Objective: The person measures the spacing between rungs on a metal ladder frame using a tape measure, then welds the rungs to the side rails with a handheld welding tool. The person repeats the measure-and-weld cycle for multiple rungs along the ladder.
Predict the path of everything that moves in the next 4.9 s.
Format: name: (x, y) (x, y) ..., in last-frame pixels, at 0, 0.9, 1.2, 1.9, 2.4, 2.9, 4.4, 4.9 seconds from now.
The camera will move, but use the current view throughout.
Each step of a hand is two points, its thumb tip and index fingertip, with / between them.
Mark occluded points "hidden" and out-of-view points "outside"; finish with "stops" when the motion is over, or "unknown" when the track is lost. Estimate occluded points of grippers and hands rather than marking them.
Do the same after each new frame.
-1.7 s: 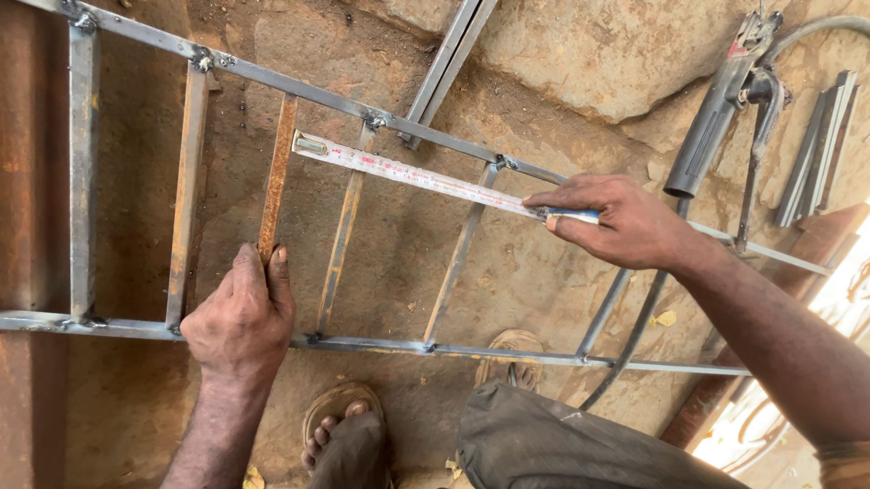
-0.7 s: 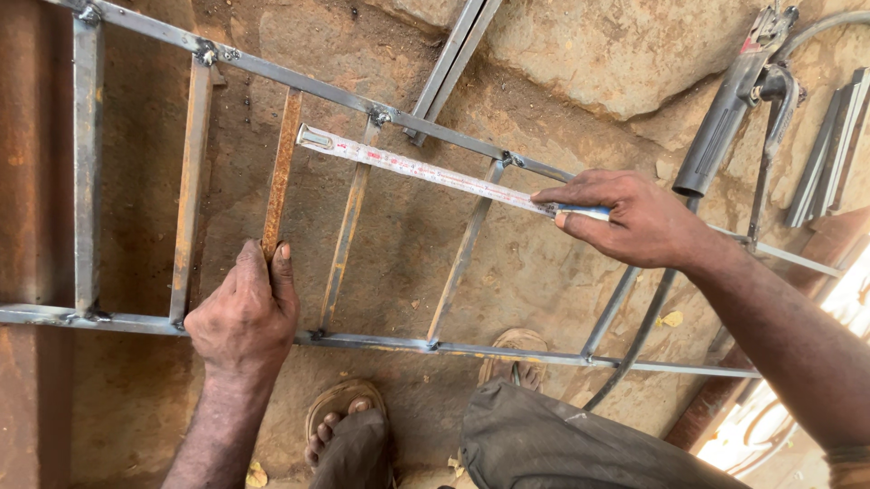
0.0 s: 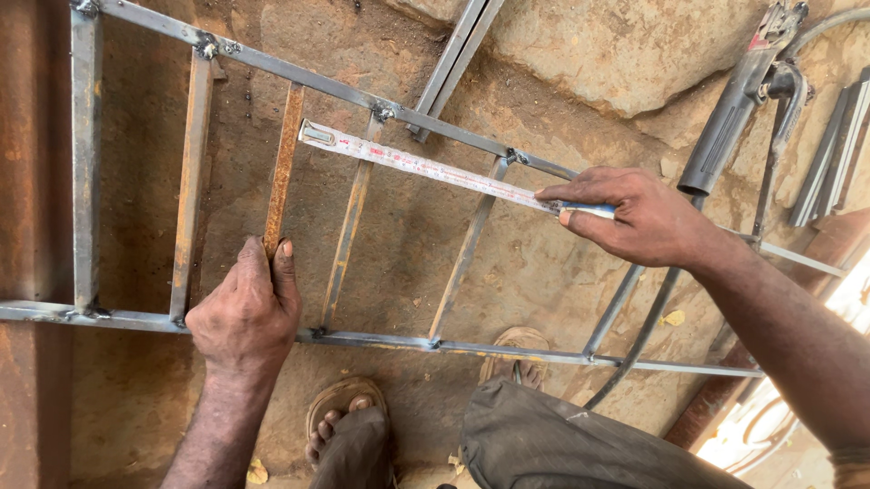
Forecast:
blue tape measure: (585, 209) (532, 196) (535, 193) (534, 191) (536, 192) (513, 276) (583, 201) (583, 199)
left hand: (287, 247)/(251, 236) (286, 244)/(253, 232) (284, 244)/(252, 232) (286, 245)/(254, 233) (286, 247)/(252, 234) (293, 250)/(274, 255) (286, 244)/(254, 235) (285, 247)/(252, 235)
right hand: (564, 220)/(543, 199) (516, 207)/(490, 182) (518, 204)/(492, 179) (517, 201)/(491, 176) (519, 204)/(492, 178) (494, 288)/(468, 270) (565, 210)/(542, 192) (563, 208)/(541, 189)

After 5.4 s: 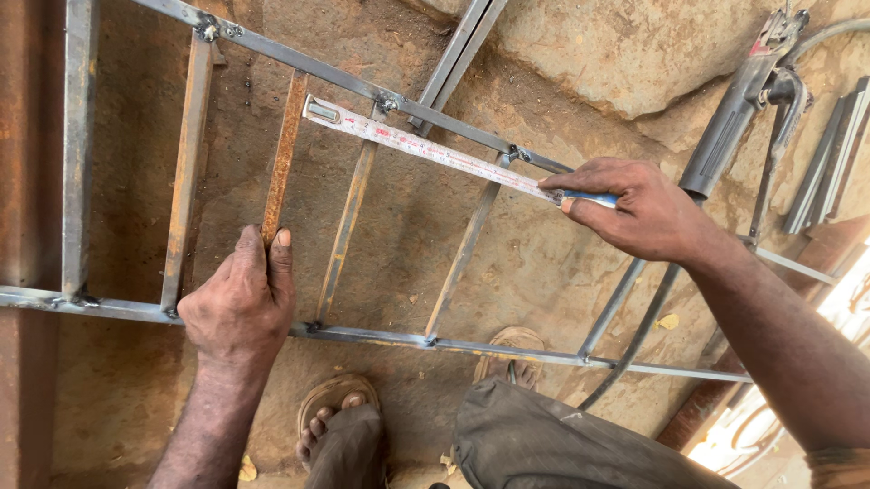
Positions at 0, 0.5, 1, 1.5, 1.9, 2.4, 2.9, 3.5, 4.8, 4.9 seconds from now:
blue tape measure: (590, 200) (590, 205) (572, 283) (506, 331) stops
black and red welding electrode holder: (734, 114) (734, 114) (734, 114) (734, 114) (734, 114) (734, 114) (734, 114) (727, 121) (547, 328) (552, 330)
left hand: (286, 239)/(252, 226) (288, 238)/(254, 223) (285, 240)/(254, 226) (282, 241)/(252, 227) (278, 238)/(247, 224) (276, 236)/(246, 223) (277, 231)/(247, 219) (270, 225)/(247, 234) (235, 207)/(220, 204) (236, 201)/(216, 207)
right hand: (571, 208)/(548, 189) (573, 215)/(550, 196) (555, 292)/(549, 236) (380, 128)/(361, 64) (296, 73)/(258, 4) (297, 71)/outside unknown

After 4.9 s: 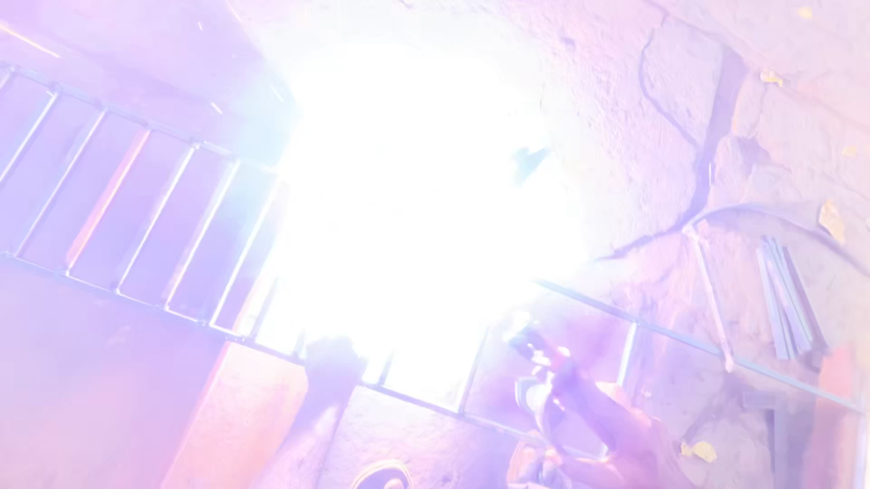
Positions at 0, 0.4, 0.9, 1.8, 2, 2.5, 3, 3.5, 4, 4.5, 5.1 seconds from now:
blue tape measure: (533, 392) (533, 392) (533, 392) (533, 392) (533, 392) (533, 392) (533, 392) (537, 398) hidden hidden (377, 427)
black and red welding electrode holder: (564, 384) (559, 385) (559, 384) (558, 380) (579, 367) (663, 256) (620, 273) (588, 269) stops
rusty metal rung: hidden (372, 282) (365, 285) (366, 284) (364, 288) (371, 312) (379, 309) (345, 286) stops
left hand: (368, 312)/(355, 322) (368, 309)/(353, 319) (361, 316)/(354, 307) (365, 328)/(351, 315) (363, 313)/(356, 324) (373, 328)/(359, 338) (382, 331)/(367, 342) (363, 380)/(370, 390) (329, 346)/(335, 349) (324, 341)/(331, 354) (389, 432)/(393, 424)
right hand: (562, 464)/(577, 368) (559, 461)/(575, 369) (557, 459)/(573, 366) (556, 456)/(574, 367) (553, 443)/(587, 359) (619, 294)/(691, 259) (627, 299)/(650, 269) (552, 423)/(546, 386) unknown

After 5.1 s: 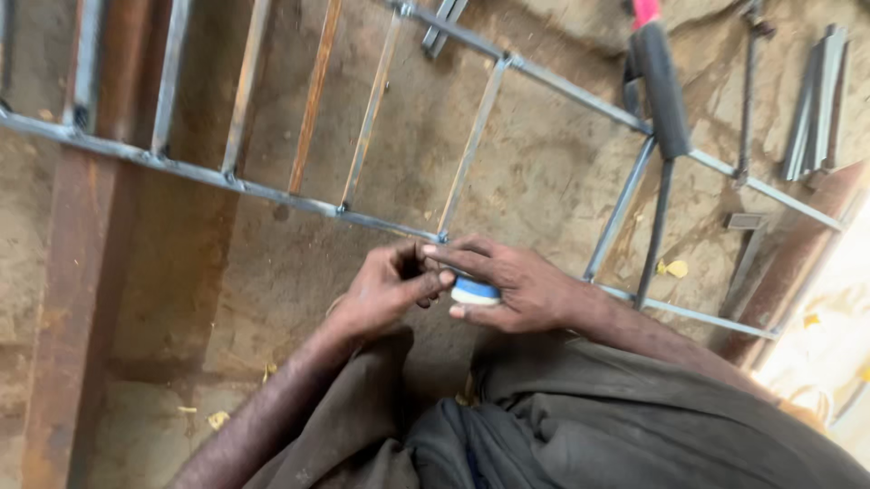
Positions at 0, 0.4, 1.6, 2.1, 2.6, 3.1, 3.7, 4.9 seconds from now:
blue tape measure: (474, 291) (558, 252) (549, 240) (550, 239) (577, 235) (588, 240) (586, 238) (538, 240)
rusty metal rung: (315, 88) (315, 88) (378, 158) (376, 159) (375, 148) (371, 155) (365, 159) (362, 170)
left hand: (453, 281)/(453, 271) (350, 145)/(324, 146) (397, 162)/(353, 143) (393, 161)/(352, 150) (391, 158)/(350, 147) (387, 151)/(352, 157) (384, 152)/(349, 159) (382, 174)/(351, 167)
right hand: (460, 318)/(433, 258) (576, 281)/(548, 257) (580, 281)/(542, 262) (579, 279)/(542, 263) (606, 279)/(569, 261) (616, 282)/(581, 266) (613, 280)/(580, 266) (565, 274)/(535, 258)

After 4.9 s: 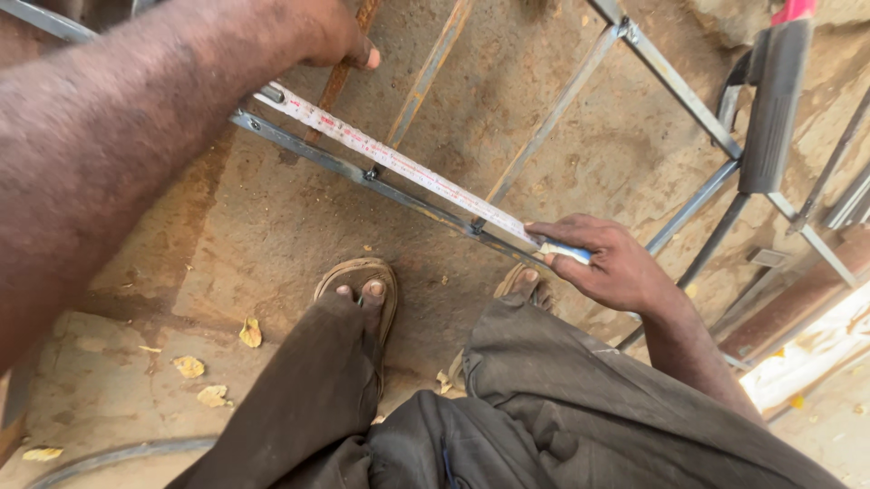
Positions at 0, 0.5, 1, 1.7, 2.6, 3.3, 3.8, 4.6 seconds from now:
blue tape measure: (564, 251) (575, 249) (579, 251) (571, 235) (582, 238) (617, 257) (615, 266) (626, 238)
left hand: (376, 60)/(336, 34) (401, 58)/(336, 13) (348, 51)/(383, 39) (368, 40)/(364, 26) (378, 34)/(358, 25) (383, 27)/(361, 21) unknown
right hand: (559, 259)/(532, 228) (559, 262)/(533, 230) (562, 259)/(535, 228) (562, 248)/(538, 216) (581, 261)/(556, 233) (601, 278)/(574, 249) (596, 281)/(576, 243) (786, 143)/(862, 124)

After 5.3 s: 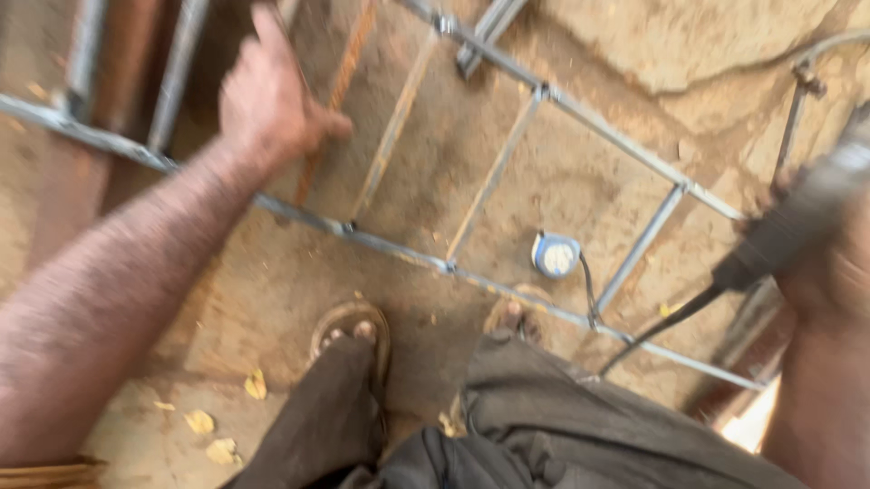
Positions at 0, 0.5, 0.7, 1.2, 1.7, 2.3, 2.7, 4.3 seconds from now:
black and red welding electrode holder: (802, 211) (631, 386) (606, 387) (613, 347) (600, 336) (594, 334) (590, 334) outside
rusty metal rung: (339, 95) (337, 104) (340, 105) (340, 55) (341, 59) (342, 60) (343, 56) (323, 73)
left hand: (347, 126)/(270, 16) (360, 111)/(305, 81) (361, 116)/(299, 47) (352, 92)/outside (344, 94)/outside (344, 95)/outside (353, 83)/outside (331, 106)/outside
right hand: (835, 191)/(808, 179) (641, 453)/(655, 335) (617, 453)/(627, 343) (654, 367)/(629, 305) (641, 363)/(617, 303) (636, 366)/(609, 303) (630, 373)/(606, 304) (857, 144)/outside

